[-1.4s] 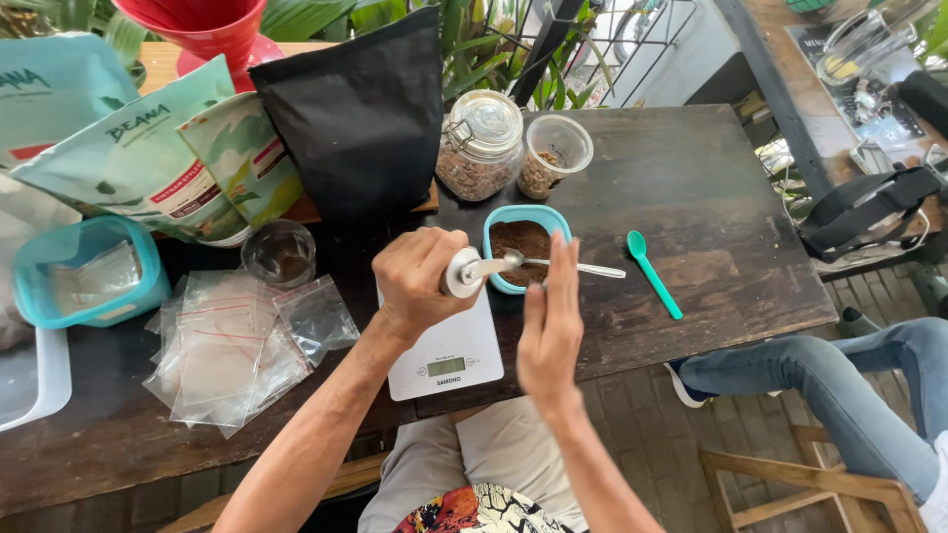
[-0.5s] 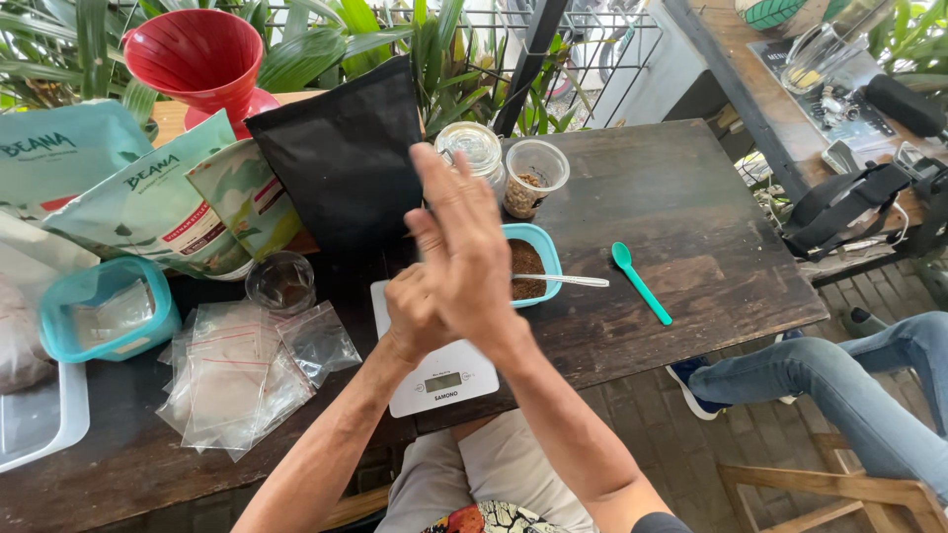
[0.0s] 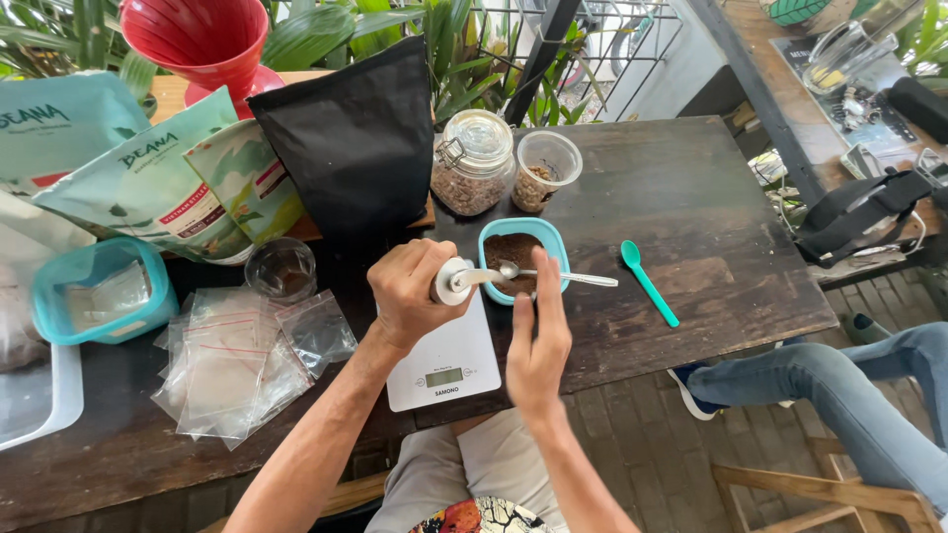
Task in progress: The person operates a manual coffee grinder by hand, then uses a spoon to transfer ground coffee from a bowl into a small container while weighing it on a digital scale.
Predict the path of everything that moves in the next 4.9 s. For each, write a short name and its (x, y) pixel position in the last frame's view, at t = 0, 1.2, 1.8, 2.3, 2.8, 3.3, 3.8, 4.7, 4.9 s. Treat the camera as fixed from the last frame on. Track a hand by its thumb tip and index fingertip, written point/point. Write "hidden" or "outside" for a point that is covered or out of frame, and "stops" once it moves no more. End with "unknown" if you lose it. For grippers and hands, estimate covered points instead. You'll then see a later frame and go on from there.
steel manual coffee grinder body: (438, 280) hidden (435, 287) (449, 281) (454, 300) (440, 285) stops
metal crank handle with black knob: (487, 277) hidden (489, 293) (486, 268) (482, 241) (476, 324) (401, 295) (468, 320) (446, 333)
round steel grinder lid: (455, 281) hidden (457, 282) (465, 281) (476, 295) (460, 281) stops
left hand: (459, 257)/(455, 265) (459, 272)/(451, 274) (455, 263)/(455, 257) (456, 275)/(450, 287) (474, 273)/(468, 273) (454, 267)/(454, 257) (463, 271)/(461, 265) (446, 261)/(454, 255) (455, 267)/(459, 259)
right hand: (524, 296)/(538, 252) (371, 225)/(370, 164) (509, 331)/(524, 279) (360, 367)/(338, 310) (501, 202)/(502, 167) (463, 387)/(471, 365) (371, 289)/(363, 263) (449, 386)/(461, 363) (389, 399)/(397, 371)

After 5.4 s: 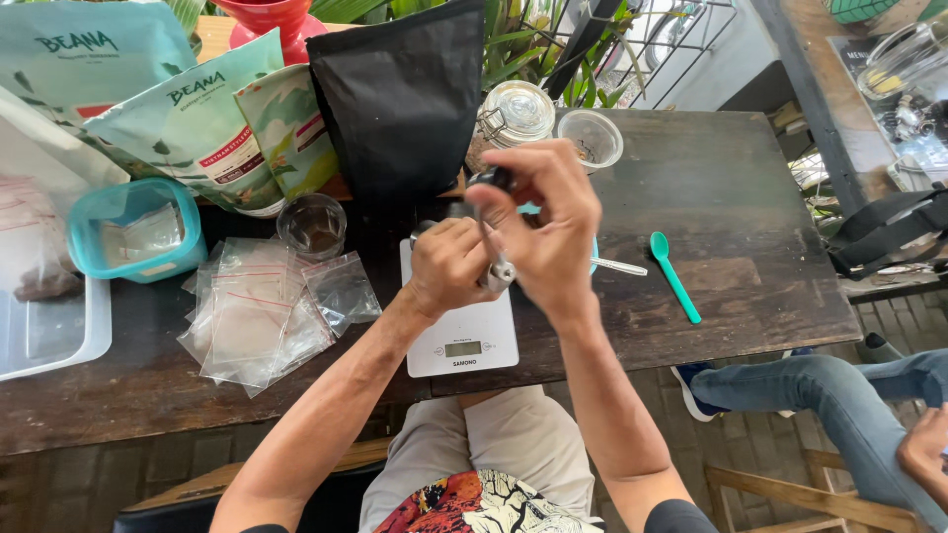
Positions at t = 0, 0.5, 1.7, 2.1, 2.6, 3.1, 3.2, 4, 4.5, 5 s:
steel manual coffee grinder body: (477, 266) (470, 258) (471, 257) (479, 262) (483, 259) (465, 240) (469, 238) (471, 238) (474, 238) (478, 241)
metal crank handle with black knob: (487, 225) (525, 260) (529, 233) (523, 291) (531, 294) (617, 303) (623, 284) (647, 281) stops
round steel grinder lid: (499, 274) (489, 258) (490, 258) (496, 261) (500, 260) (469, 232) (473, 230) (475, 231) stops
left hand: (503, 255)/(490, 252) (483, 234)/(489, 231) (485, 234)/(491, 232) (488, 240)/(496, 238) (501, 237)/(501, 240) (492, 219)/(483, 226) (497, 220)/(489, 225) (500, 221)/(492, 227) (502, 219)/(492, 224) (510, 227)/(495, 226)
right hand: (470, 184)/(487, 154) (537, 282)/(547, 265) (553, 227)/(563, 211) (518, 326)/(531, 308) (536, 299)/(523, 290) (633, 313)/(630, 310) (632, 289)/(633, 285) (610, 525)/(592, 509) unknown

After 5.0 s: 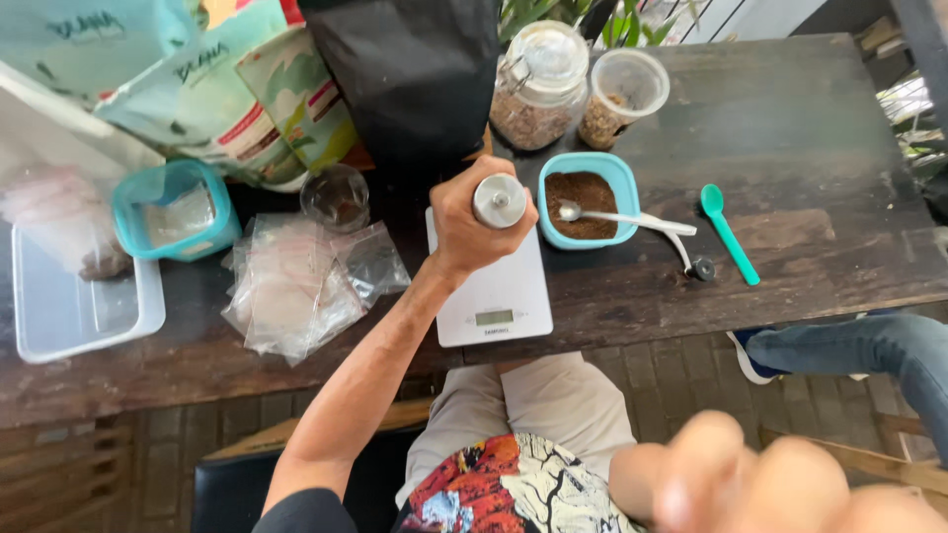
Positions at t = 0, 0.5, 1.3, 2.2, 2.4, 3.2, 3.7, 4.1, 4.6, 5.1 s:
steel manual coffee grinder body: (495, 210) (501, 213) (504, 216) (515, 241) (504, 226) (486, 257) (560, 361) (548, 372) (531, 364) (535, 355)
round steel grinder lid: (499, 200) (509, 206) (581, 206) (710, 248) stops
left hand: (529, 193)/(512, 192) (539, 207)/(504, 184) (539, 206)/(512, 190) (551, 230)/(538, 225) (550, 215)/(532, 209) (533, 227)/(514, 232) (599, 317)/(588, 329) (587, 331)/(576, 344) (574, 333)/(552, 339) (568, 318)/(551, 330)
right hand: (704, 463)/(747, 515) (478, 229)/(513, 163) (551, 230)/(583, 166) (715, 261)/(736, 242) (731, 280)/(767, 258) (532, 323)/(568, 231) (590, 319)/(602, 247) (575, 314)/(585, 249) (528, 346)/(533, 302) (504, 384)/(505, 368)

